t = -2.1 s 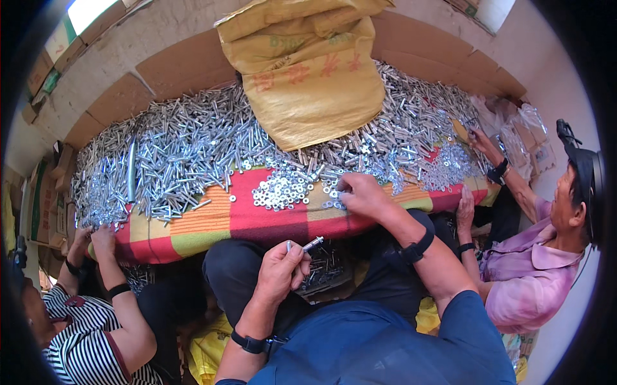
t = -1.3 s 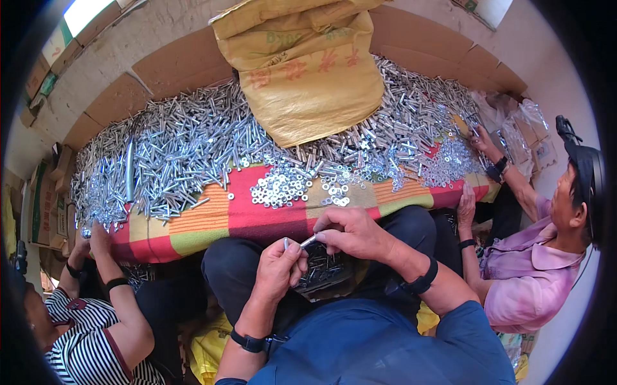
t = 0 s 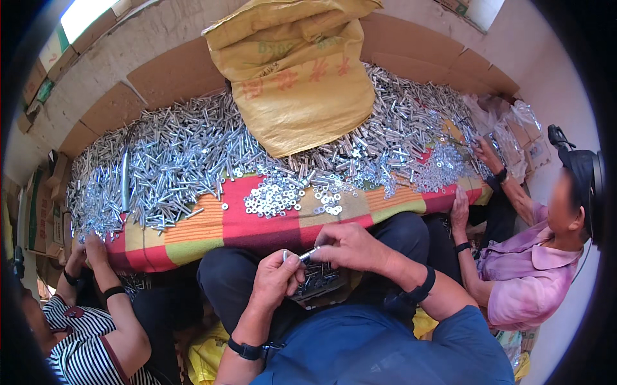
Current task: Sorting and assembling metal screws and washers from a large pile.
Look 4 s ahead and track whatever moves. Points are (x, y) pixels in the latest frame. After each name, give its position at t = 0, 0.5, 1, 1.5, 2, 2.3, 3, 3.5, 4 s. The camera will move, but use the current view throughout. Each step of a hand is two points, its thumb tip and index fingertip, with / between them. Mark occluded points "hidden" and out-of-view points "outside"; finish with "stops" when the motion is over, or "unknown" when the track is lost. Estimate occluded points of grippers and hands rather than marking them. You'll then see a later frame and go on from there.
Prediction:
silver threaded bolt: (285, 256) (290, 255) (290, 255) (294, 255) (296, 256) (303, 258) (309, 259) (302, 253) (303, 251)
silver metal sleeve: hidden hidden (326, 183) (306, 237) (302, 248) (307, 249) (313, 257) (302, 253) (301, 252)
left hand: (294, 255)/(301, 266) (299, 257)/(307, 264) (301, 258)/(309, 263) (302, 259)/(310, 264) (305, 259)/(312, 264) (309, 262)/(316, 267) (310, 266)/(316, 267) (292, 253)/(302, 267) (291, 252)/(300, 265)
right hand: (317, 247)/(322, 253) (324, 187)/(327, 183) (324, 194)/(328, 189) (313, 244)/(302, 230) (305, 239)/(301, 229) (309, 243)/(310, 236) (324, 253)/(326, 252) (308, 241)/(310, 239) (352, 204)/(355, 200)

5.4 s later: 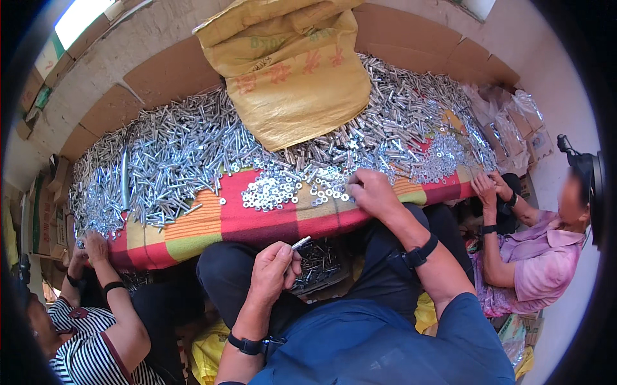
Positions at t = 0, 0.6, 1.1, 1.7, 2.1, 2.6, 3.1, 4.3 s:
right hand: (354, 185)/(357, 184) (310, 235)/(306, 233) (309, 237)/(307, 237) (315, 193)/(318, 186) (309, 238)/(305, 234) (307, 239)/(309, 241) (315, 266)/(313, 250) (330, 186)/(336, 180)

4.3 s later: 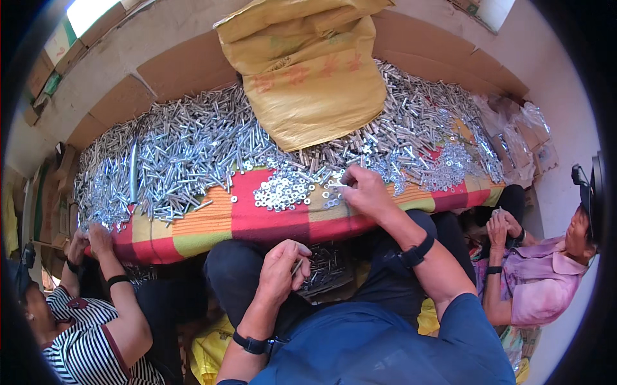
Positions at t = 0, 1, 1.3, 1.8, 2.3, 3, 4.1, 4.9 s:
silver threaded bolt: (297, 268) (306, 258) (309, 256) (301, 276) (313, 256) (313, 247) hidden (310, 246)
silver metal sleeve: (338, 186) (309, 253) (312, 252) (302, 275) (313, 256) (312, 247) hidden (309, 247)
left hand: (294, 242)/(308, 253) (297, 243)/(313, 252) (301, 244)/(316, 253) (298, 244)/(312, 255) (303, 250)/(312, 268) (301, 246)/(308, 263) unknown
right hand: (342, 189)/(347, 184) (316, 254)/(312, 251) (317, 250)/(314, 248) (312, 269)/(310, 268) (324, 249)/(323, 247) (375, 191)/(375, 190) (363, 206)/(362, 202) (320, 234)/(320, 233)

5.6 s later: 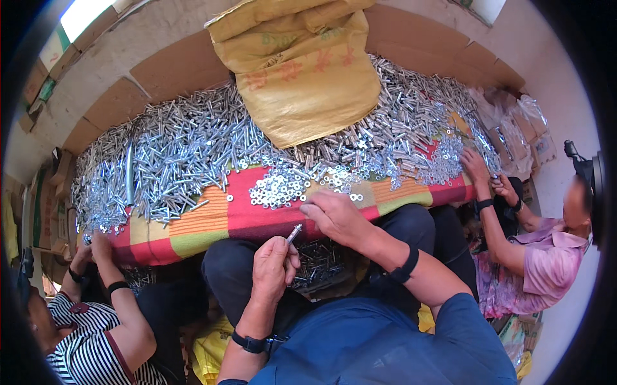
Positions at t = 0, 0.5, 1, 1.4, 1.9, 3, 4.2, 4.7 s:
silver threaded bolt: (293, 235) (294, 234) (294, 234) (296, 235) (300, 236) (308, 243) (317, 243) hidden
silver metal sleeve: (292, 236) (293, 235) (293, 235) (295, 236) (300, 237) (308, 243) (317, 243) hidden
small silver nut: hidden hidden hidden hidden (311, 228) (314, 240) hidden hidden
left hand: (281, 238)/(293, 252) (282, 238)/(294, 252) (282, 238)/(295, 251) (283, 238)/(294, 252) (287, 239)/(298, 254) (299, 244)/(303, 258) (306, 243)/(311, 256) (240, 245)/(249, 248)
right hand: (306, 211)/(309, 207) (302, 206)/(309, 201) (308, 213)/(310, 205) (315, 209)/(315, 205) (310, 228)/(309, 224) (313, 233)/(320, 236) (322, 246)/(320, 239) (364, 209)/(369, 204)

